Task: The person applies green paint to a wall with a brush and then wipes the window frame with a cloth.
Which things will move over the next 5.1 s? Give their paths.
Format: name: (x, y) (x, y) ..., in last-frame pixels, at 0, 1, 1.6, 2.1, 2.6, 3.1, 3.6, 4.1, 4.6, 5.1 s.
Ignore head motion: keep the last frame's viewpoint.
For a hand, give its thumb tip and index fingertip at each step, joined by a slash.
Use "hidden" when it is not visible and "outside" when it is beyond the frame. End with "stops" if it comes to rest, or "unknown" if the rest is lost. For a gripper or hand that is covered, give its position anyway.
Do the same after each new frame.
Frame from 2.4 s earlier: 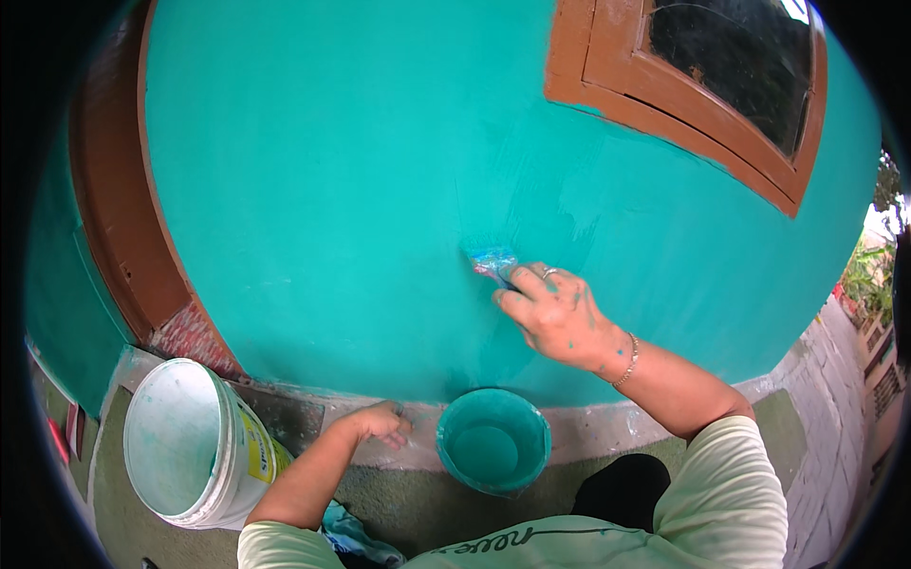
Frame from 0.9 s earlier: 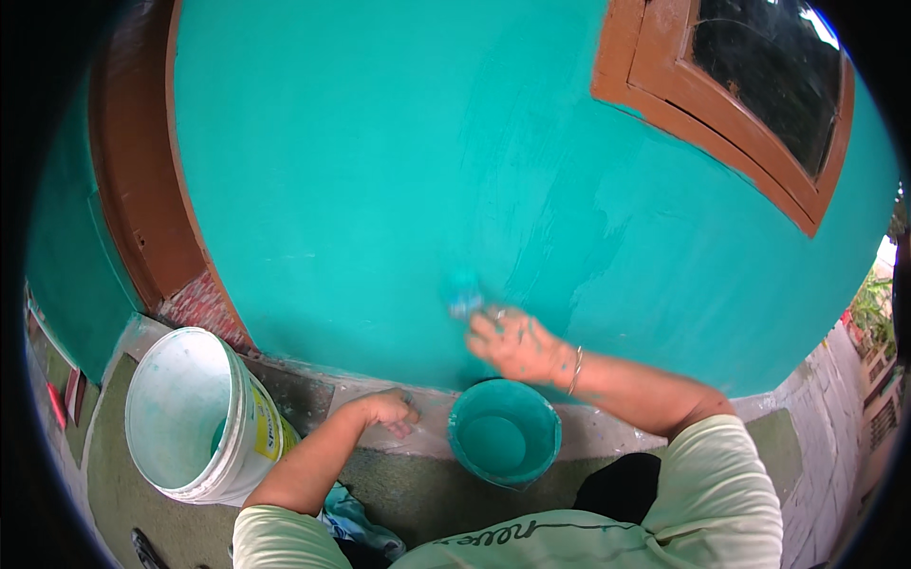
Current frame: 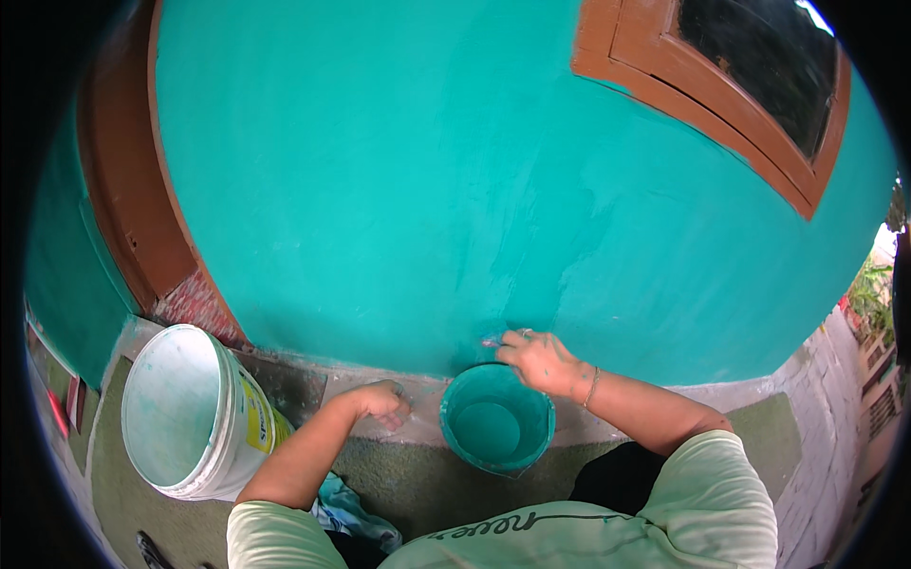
paintbrush with blue handle: (494, 343) (500, 213) (508, 282) (662, 170) (627, 117) (725, 161) (690, 154) (787, 222) (744, 188) (725, 175)
right hand: (519, 358)/(508, 351) (529, 251)/(514, 234) (530, 315)/(521, 303) (677, 189)/(678, 180) (651, 133)/(651, 123) (744, 177)/(743, 169) (706, 167)/(708, 160) (795, 227)/(795, 224) (738, 189)/(744, 184) (729, 191)/(733, 180)

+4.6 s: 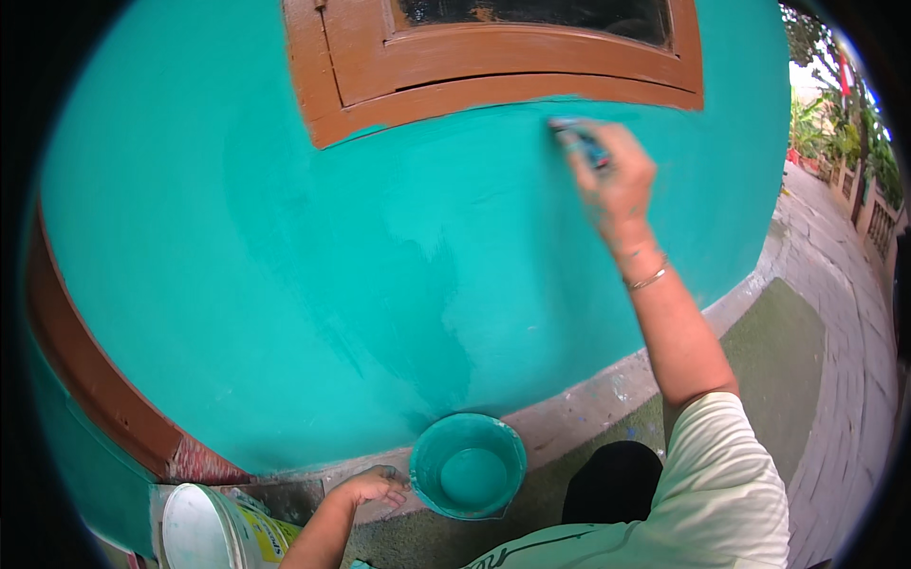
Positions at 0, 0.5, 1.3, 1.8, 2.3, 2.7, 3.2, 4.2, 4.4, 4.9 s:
paintbrush with blue handle: (572, 134) (520, 143) (512, 168) (467, 354) (423, 396) (330, 292) (392, 407) (235, 247) (229, 180) (220, 163)
left hand: (406, 490)/(406, 485) (391, 489)/(393, 483) (383, 512)/(385, 506) (365, 512)/(368, 504) (365, 509)/(368, 504) (363, 511)/(365, 504) (361, 508)/(363, 499) (365, 504)/(366, 496) stops
right hand: (566, 140)/(569, 129) (532, 159)/(536, 141) (530, 190)/(533, 178) (478, 358)/(479, 350) (443, 395)/(429, 392) (363, 324)/(350, 315) (408, 407)/(395, 405) (257, 254)/(232, 253) (272, 216)/(239, 214) (264, 192)/(234, 193)

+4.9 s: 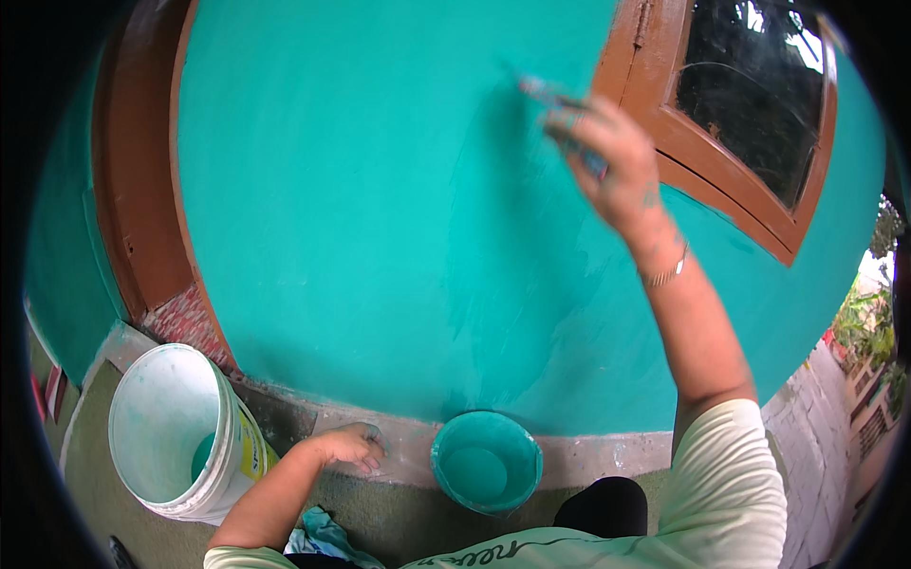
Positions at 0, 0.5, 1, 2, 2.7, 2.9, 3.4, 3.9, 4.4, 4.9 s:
paintbrush with blue handle: (548, 97) (509, 315) (597, 65) (607, 162) (625, 125) (622, 99) (642, 77) (594, 208) (570, 223) (546, 192)
right hand: (563, 147)/(548, 129) (540, 327)/(522, 319) (605, 110)/(596, 87) (617, 174)/(618, 166) (629, 139)/(636, 139) (623, 120)/(632, 120) (643, 86)/(647, 90) (598, 222)/(610, 218) (578, 260)/(587, 251) (563, 230)/(565, 221)

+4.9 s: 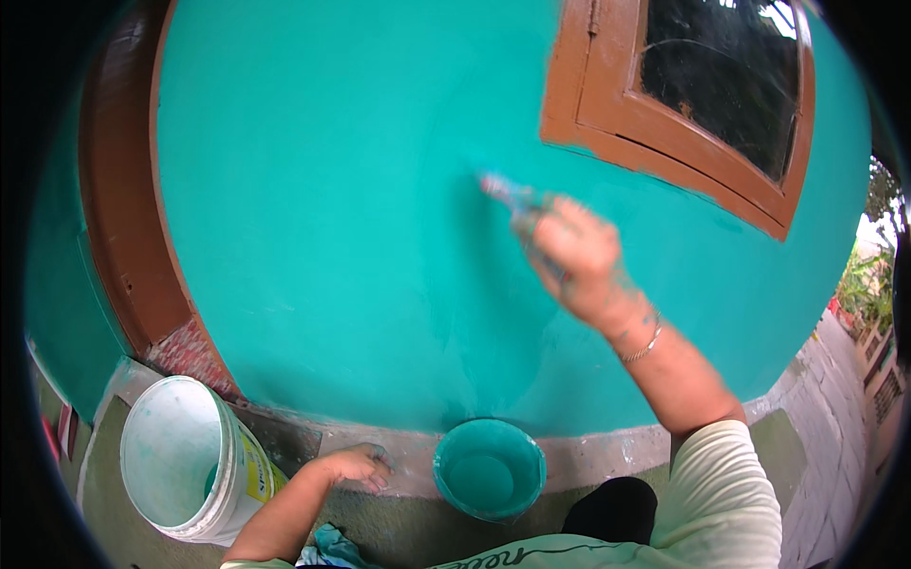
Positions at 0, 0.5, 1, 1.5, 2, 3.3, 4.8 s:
paintbrush with blue handle: (510, 196) (442, 322) (447, 107) (499, 459) (484, 466) (494, 462) (466, 160)
small green paint bucket: (488, 469) (488, 469) (488, 469) (488, 469) (488, 469) (488, 467) (453, 461)
left hand: (392, 474)/(392, 468) (396, 467)/(394, 463) (397, 476)/(394, 469) (423, 491)/(416, 488) (443, 485)/(440, 480) (455, 482)/(453, 480) (395, 479)/(394, 478)
right hand: (532, 234)/(530, 224) (468, 343)/(460, 341) (475, 151)/(458, 140) (512, 458)/(509, 450) (490, 469)/(485, 465) (510, 472)/(501, 463) (493, 193)/(479, 166)

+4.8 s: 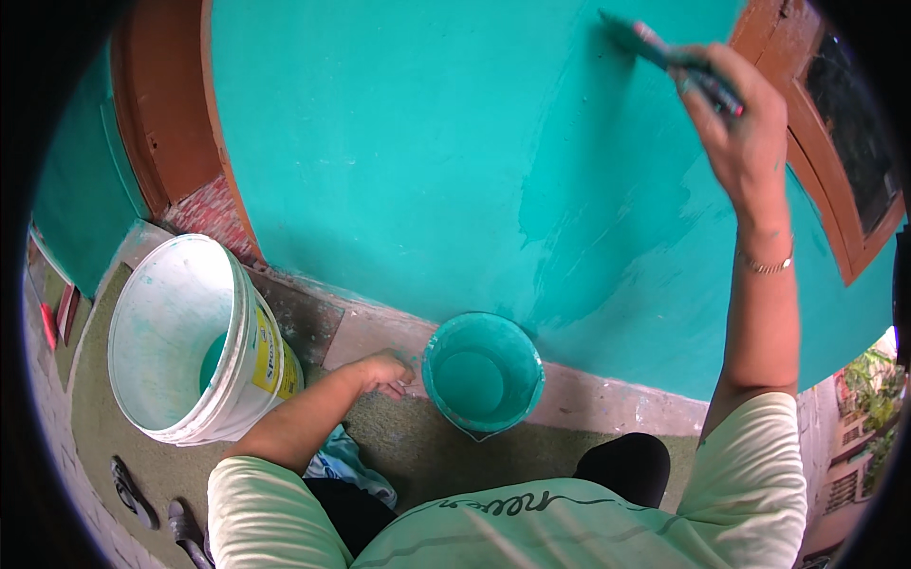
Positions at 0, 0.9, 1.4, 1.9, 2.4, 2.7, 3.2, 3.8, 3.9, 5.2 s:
paintbrush with blue handle: (658, 51) (571, 49) (520, 126) (474, 167) outside (466, 56) outside (380, 53) (383, 8) (460, 240)
right hand: (674, 99)/(672, 64) (587, 120)/(573, 105) (543, 139)/(522, 126) (472, 218)/(476, 202) outside (473, 109)/(466, 99) outside (396, 64)/(380, 55) (405, 15)/(387, 8) (471, 285)/(454, 272)

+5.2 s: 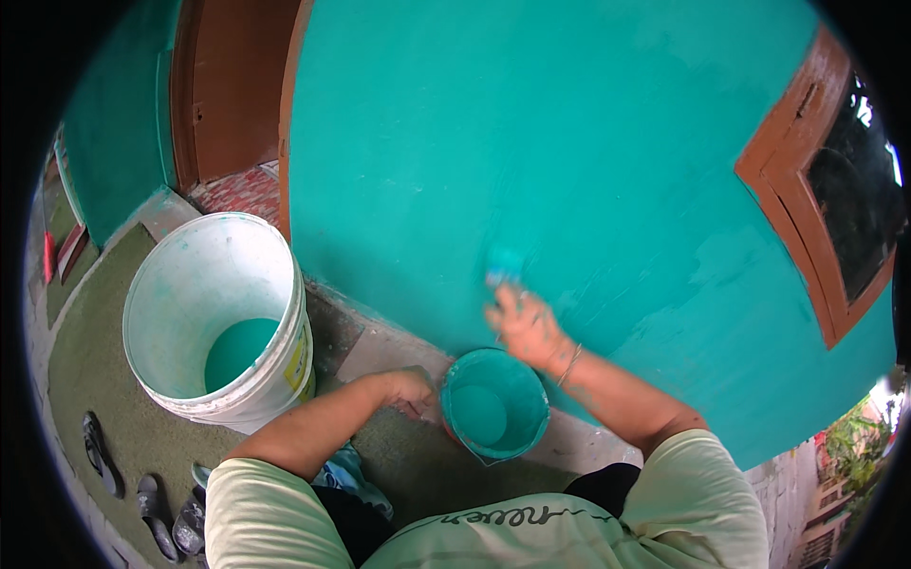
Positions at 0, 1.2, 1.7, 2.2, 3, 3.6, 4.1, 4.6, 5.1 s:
paintbrush with blue handle: (503, 279) (537, 383) (550, 375) (572, 384) (555, 411) (542, 385) (543, 382) (506, 371) (501, 371)
small green paint bucket: (494, 404) (494, 404) (494, 404) (494, 404) (494, 404) (494, 404) (494, 405) (479, 410) (476, 410)
paint-stained cloth: (352, 478) (352, 478) (352, 478) (326, 478) (390, 424) (446, 453) stops
left hand: (433, 404)/(429, 402) (433, 401)/(427, 395) (352, 458)/(340, 435) (338, 493)/(332, 478) (310, 388)/(316, 377) (418, 407)/(389, 405) (444, 425)/(438, 423) (432, 436)/(420, 433) (439, 436)/(422, 430)
right hand: (505, 320)/(493, 306) (541, 396)/(535, 384) (558, 395)/(553, 381) (609, 382)/(598, 380) (593, 419)/(574, 406) (571, 398)/(560, 390) (567, 392)/(560, 385) (524, 387)/(523, 375) (520, 395)/(523, 380)

